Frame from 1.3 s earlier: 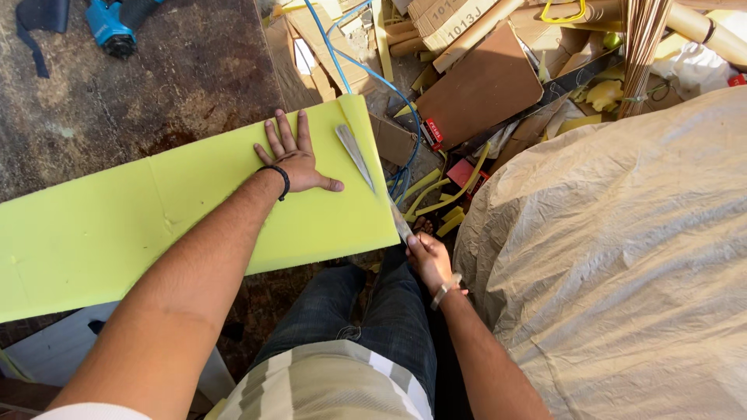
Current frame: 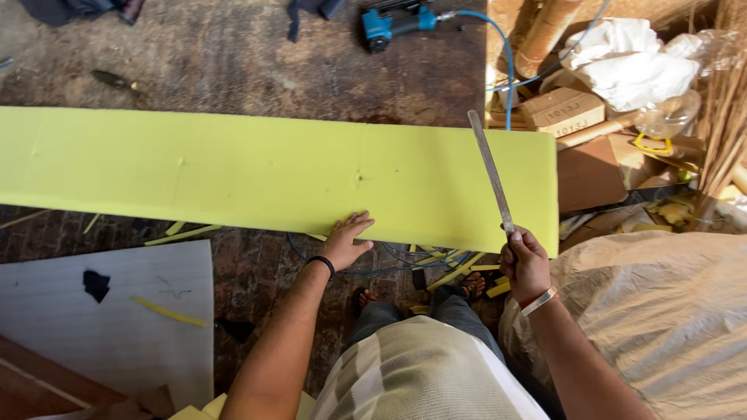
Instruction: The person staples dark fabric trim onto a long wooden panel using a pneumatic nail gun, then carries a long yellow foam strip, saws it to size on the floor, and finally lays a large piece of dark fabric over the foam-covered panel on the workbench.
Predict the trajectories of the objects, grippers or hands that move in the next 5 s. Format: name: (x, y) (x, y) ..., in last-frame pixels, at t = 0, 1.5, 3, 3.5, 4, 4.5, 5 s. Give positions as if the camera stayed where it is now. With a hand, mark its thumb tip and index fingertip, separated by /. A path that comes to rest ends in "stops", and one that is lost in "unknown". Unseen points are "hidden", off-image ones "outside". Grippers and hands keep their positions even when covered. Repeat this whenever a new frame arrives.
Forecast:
long metal saw blade: (493, 177) (426, 175) (274, 128) (265, 131) (121, 170) (130, 138) (184, 104)
left hand: (372, 245)/(373, 221) (327, 263)/(326, 253) (238, 274)/(245, 266) (215, 250)/(220, 246) (165, 211)/(160, 202) (131, 223)/(137, 212) (151, 205)/(157, 230)
right hand: (513, 234)/(504, 234) (429, 221)/(436, 228) (302, 166)/(309, 166) (295, 159)/(298, 159) (157, 197)/(170, 207) (153, 177)/(153, 183) (211, 124)/(223, 126)

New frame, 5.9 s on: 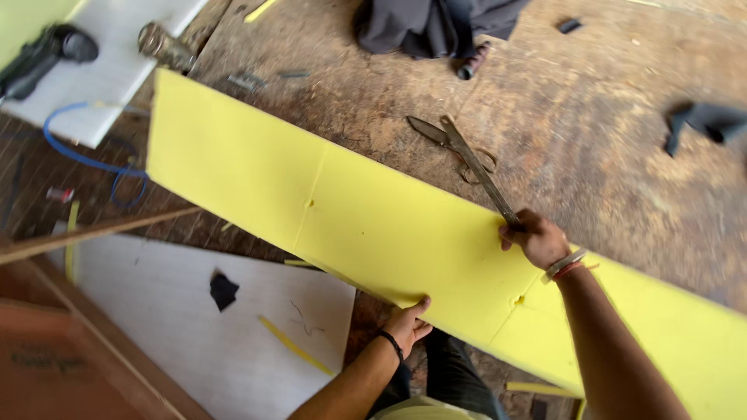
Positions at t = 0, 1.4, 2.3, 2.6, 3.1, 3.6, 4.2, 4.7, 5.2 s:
long yellow foam-covered panel: (444, 262) (597, 338) (649, 350) outside outside outside stops
long metal saw blade: (481, 173) outside outside outside outside outside outside outside outside
left hand: (428, 297)/(425, 295) (620, 354)/(609, 300) (565, 272)/(581, 252) (678, 340)/(697, 324) outside outside outside outside outside
right hand: (503, 229)/(506, 243) outside outside outside outside outside outside outside outside

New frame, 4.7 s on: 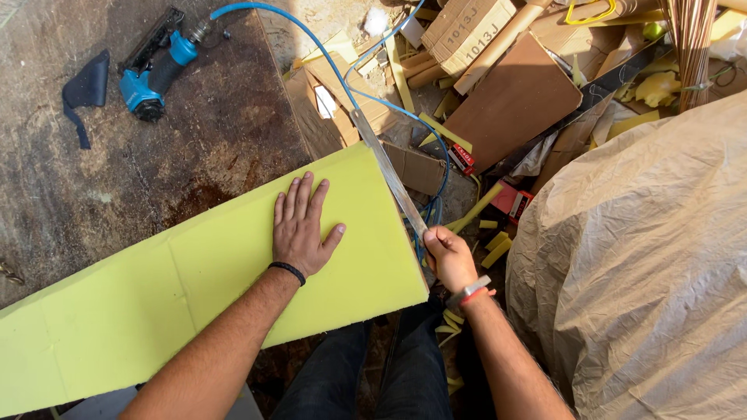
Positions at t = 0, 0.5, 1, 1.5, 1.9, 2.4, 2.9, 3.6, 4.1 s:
long metal saw blade: (391, 177) (411, 228) (429, 276) (443, 311) (452, 312) (455, 308) (409, 299) (431, 262) (387, 280)
short yellow foam strip: hidden hidden hidden (402, 218) (450, 255) hidden hidden hidden hidden
left hand: (339, 226)/(321, 181) (340, 227)/(323, 182) (343, 228)/(325, 183) (347, 224)/(328, 181) (352, 220)/(333, 177) (385, 292)/(399, 238) (399, 282)/(415, 231) (400, 256)/(418, 223) (295, 316)/(311, 284)
right hand: (429, 235)/(428, 251) (444, 269)/(444, 284) (462, 318)/(461, 329) (477, 355)/(475, 368) (471, 375)/(463, 385) (403, 354)/(397, 347) (365, 329)/(355, 328) (363, 312)/(352, 313) (326, 321)/(317, 324)

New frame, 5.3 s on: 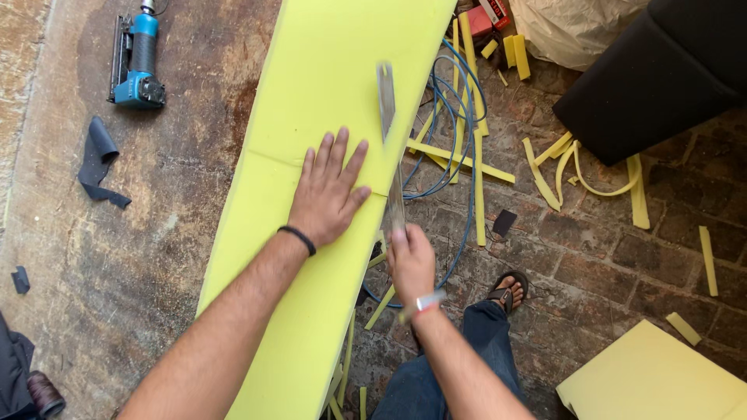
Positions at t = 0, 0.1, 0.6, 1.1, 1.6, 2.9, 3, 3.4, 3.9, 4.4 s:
long metal saw blade: (391, 152) (391, 133) (376, 201) (360, 307) (348, 342) outside (312, 393) outside outside outside
left hand: (372, 179)/(363, 131) (366, 197)/(361, 151) (365, 190)/(343, 139) (337, 301)/(318, 252) (317, 333)/(303, 284) (239, 417)/(255, 348) outside/(258, 408) outside outside outside
right hand: (396, 239)/(391, 248) (391, 233)/(386, 244) (376, 285)/(371, 295) (357, 367)/(352, 375) (345, 400)/(340, 409) outside outside outside outside outside

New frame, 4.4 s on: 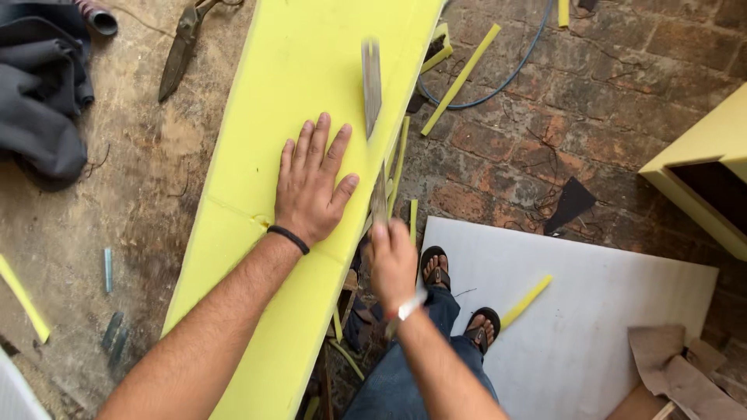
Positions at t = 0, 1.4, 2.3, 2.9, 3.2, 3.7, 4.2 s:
long metal saw blade: (376, 134) (329, 238) (367, 169) (344, 281) (342, 236) (333, 302) (358, 374)
left hand: (355, 175)/(344, 127) (298, 280)/(287, 241) (290, 317)/(254, 285) (302, 283)/(263, 245) (300, 280)/(264, 243) (293, 268)/(267, 234) (352, 262)/(359, 233)
right hand: (377, 238)/(374, 250) (333, 338)/(334, 350) (372, 257)/(369, 270) (345, 343)/(343, 353) (344, 338)/(342, 347) (330, 380)/(329, 391) (374, 418)/outside

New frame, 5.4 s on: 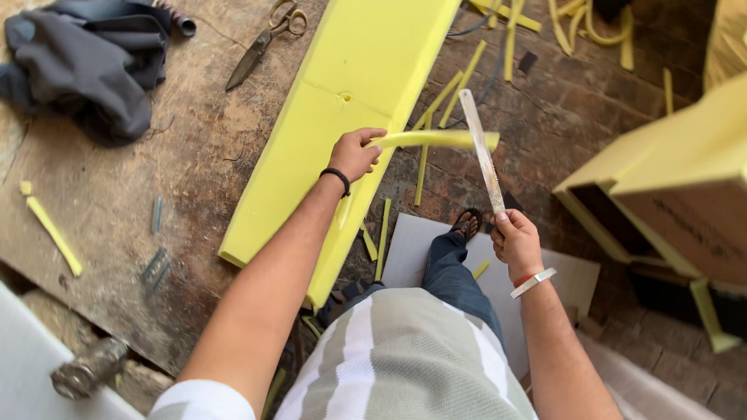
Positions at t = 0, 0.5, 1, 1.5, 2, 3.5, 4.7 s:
long metal saw blade: (483, 154) (527, 103) (571, 17) outside outside outside outside
long yellow foam strip: (426, 139) (395, 109) (405, 107) (497, 6) outside hidden hidden
left hand: (378, 153)/(383, 135) (368, 139)/(365, 127) (367, 113)/(365, 117) outside outside outside outside
right hand: (499, 215)/(495, 225) (555, 153)/(553, 165) (590, 92)/(585, 104) (625, 61)/(617, 72) outside outside outside

